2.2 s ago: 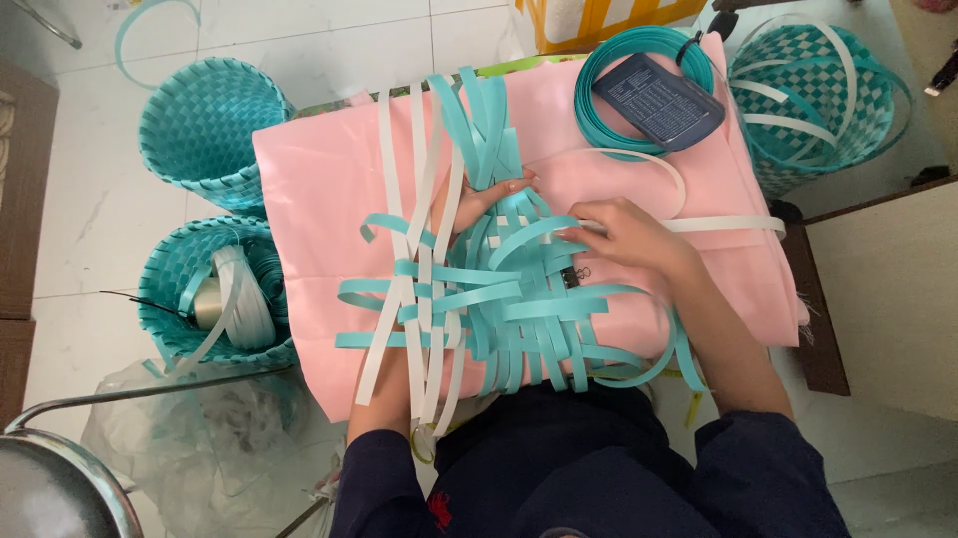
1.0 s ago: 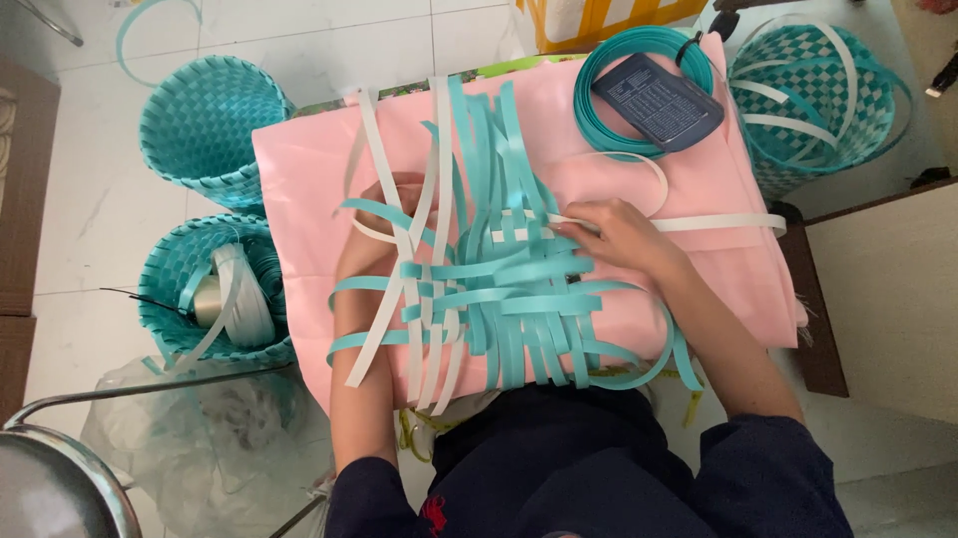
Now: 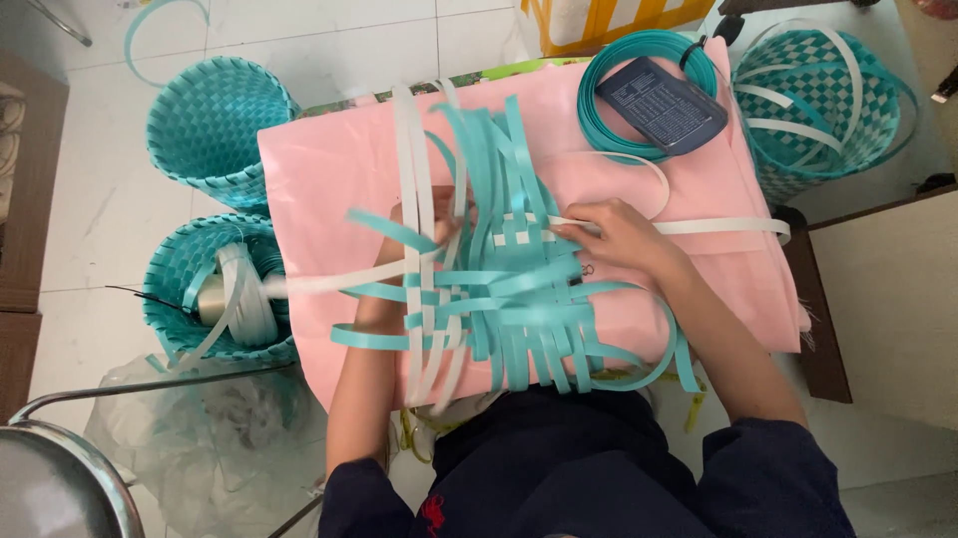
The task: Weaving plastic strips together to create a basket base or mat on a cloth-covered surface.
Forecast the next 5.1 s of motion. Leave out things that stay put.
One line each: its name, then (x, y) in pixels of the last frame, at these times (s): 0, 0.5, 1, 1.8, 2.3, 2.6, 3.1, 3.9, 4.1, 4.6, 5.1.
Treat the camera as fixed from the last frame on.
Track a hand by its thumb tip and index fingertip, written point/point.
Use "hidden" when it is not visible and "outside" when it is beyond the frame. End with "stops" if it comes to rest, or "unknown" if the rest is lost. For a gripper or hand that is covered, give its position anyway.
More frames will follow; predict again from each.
long white plastic strip: (427, 257) (426, 229) (421, 217) (438, 228) (438, 220) (434, 217) (444, 221) (447, 231) (450, 231) stops
left hand: (468, 221)/(445, 183) (471, 222)/(459, 189) (466, 222)/(461, 196) (478, 232)/(473, 205) (468, 208)/(465, 196) (469, 207)/(468, 200) (474, 225)/(467, 228) (486, 241)/(493, 241) (491, 247)/(474, 212) (498, 227)/(502, 219) (491, 233)/(501, 217)

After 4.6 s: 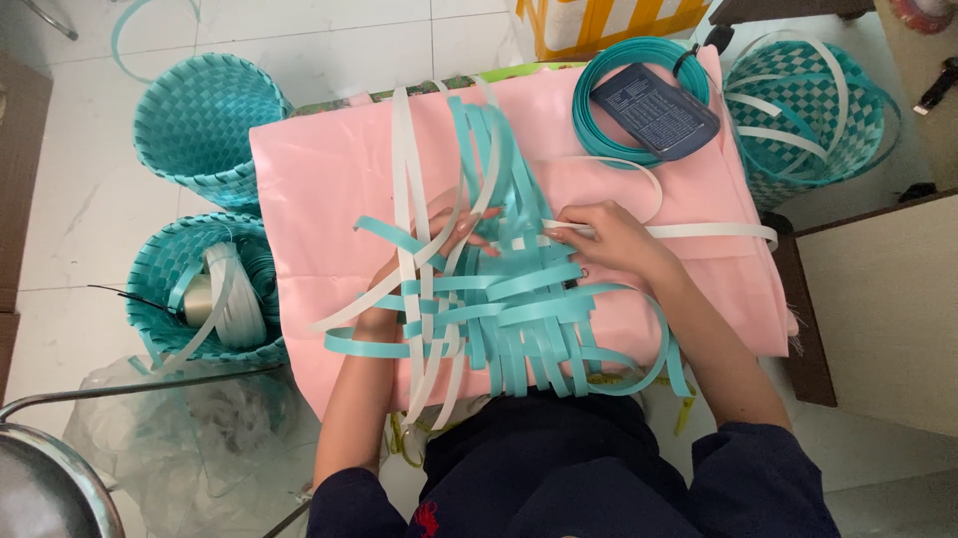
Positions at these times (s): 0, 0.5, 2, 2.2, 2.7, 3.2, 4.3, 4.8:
long white plastic strip: (446, 232) (446, 225) (442, 216) (443, 213) (441, 213) (443, 210) (434, 190) (448, 182)
left hand: (493, 229)/(498, 220) (486, 234)/(497, 218) (484, 211)/(477, 197) (479, 205)/(475, 198) (475, 187)/(473, 197) (504, 195)/(488, 176) (431, 413)/(434, 405) (495, 184)/(472, 124)
right hand: (553, 234)/(563, 240) (552, 233)/(564, 240) (553, 234)/(563, 238) (554, 231)/(562, 238) (555, 232)/(560, 235) (553, 230)/(561, 232) (581, 229)/(555, 189) (561, 235)/(554, 190)

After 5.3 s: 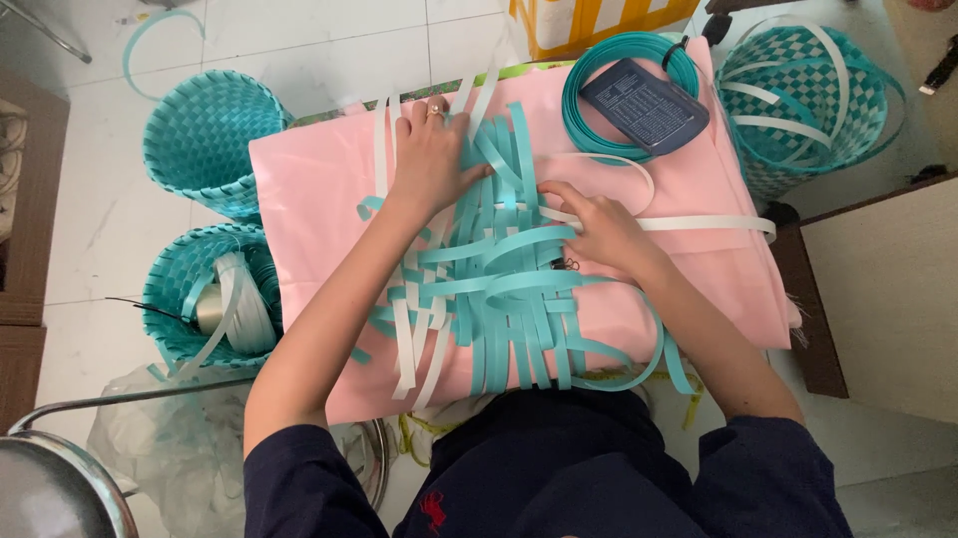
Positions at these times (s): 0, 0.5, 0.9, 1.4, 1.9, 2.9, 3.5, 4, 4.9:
long white plastic strip: (445, 187) (485, 204) (476, 192) (463, 185) (454, 182) (465, 206) (492, 206) (494, 205) (496, 180)
left hand: (485, 171)/(461, 122) (489, 204)/(481, 195) (480, 196)/(463, 189) (477, 196)/(479, 192) (480, 197)/(482, 197) (469, 217)/(481, 205) (468, 232)/(498, 190) (485, 214)/(457, 177) (495, 193)/(493, 172)

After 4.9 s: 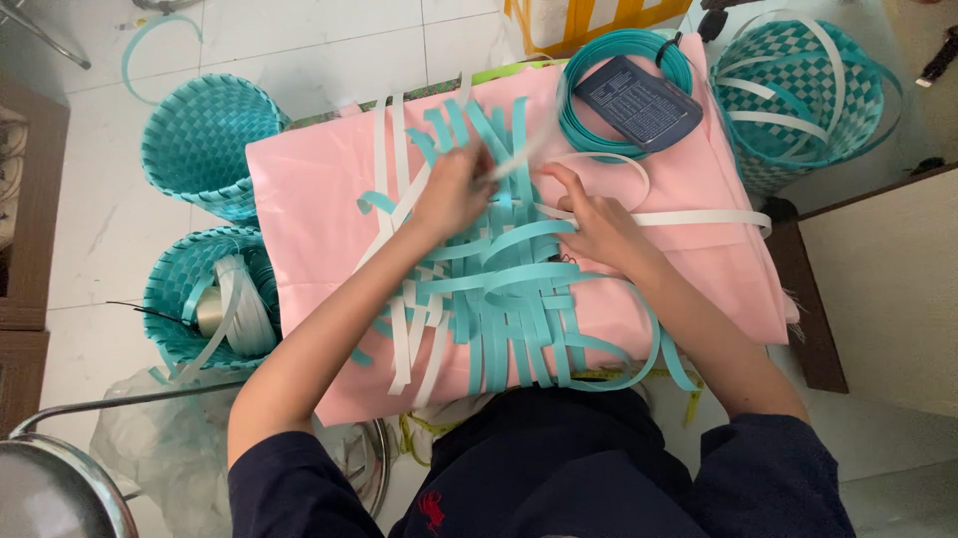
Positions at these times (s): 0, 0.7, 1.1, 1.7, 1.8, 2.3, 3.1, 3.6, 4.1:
long white plastic strip: (489, 178) (484, 187) (477, 183) (492, 187) (496, 204) (512, 184) (516, 186) (512, 182) (506, 181)
left hand: (488, 191)/(486, 170) (491, 202)/(495, 187) (499, 183)/(476, 189) (485, 196)/(498, 189) (485, 198)/(500, 195) (490, 199)/(507, 175) (507, 190)/(499, 180) (515, 194)/(510, 177) (513, 193)/(489, 185)
right hand: (560, 236)/(546, 173) (548, 233)/(525, 189) (552, 233)/(527, 190) (552, 233)/(529, 186) (554, 234)/(532, 189) (559, 235)/(546, 169) (559, 240)/(547, 192) (552, 237)/(544, 182) (551, 234)/(527, 195)

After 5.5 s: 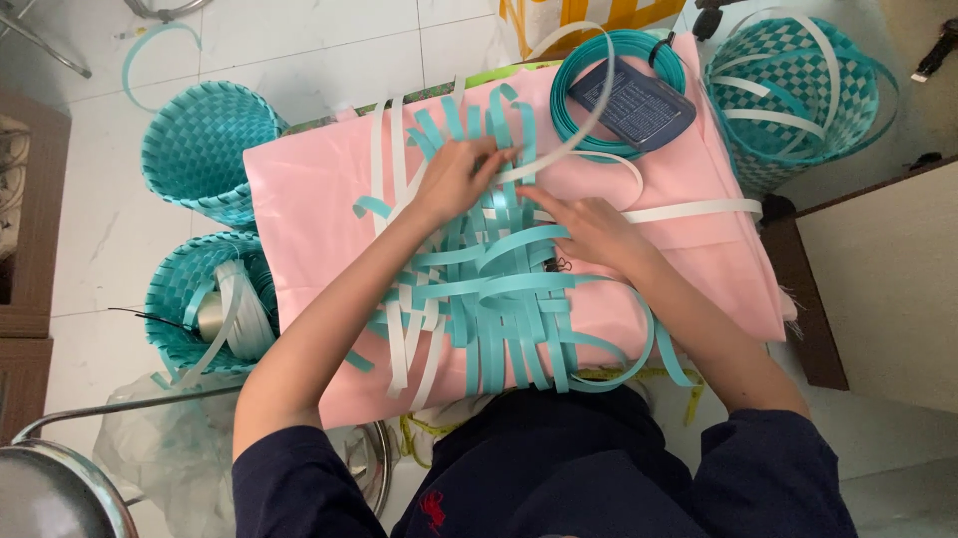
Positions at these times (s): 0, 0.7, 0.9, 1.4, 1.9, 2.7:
long white plastic strip: (500, 178) (499, 160) (496, 168) (484, 171) (501, 186) (512, 195)
left hand: (508, 156)/(495, 175) (508, 121)/(505, 141) (516, 131)/(504, 150) (488, 184)/(498, 163) (514, 207)/(493, 193) (512, 183)/(488, 194)
right hand: (555, 239)/(521, 187) (539, 231)/(521, 183) (540, 230)/(521, 180) (537, 231)/(518, 199) (536, 232)/(525, 181) (548, 238)/(541, 204)

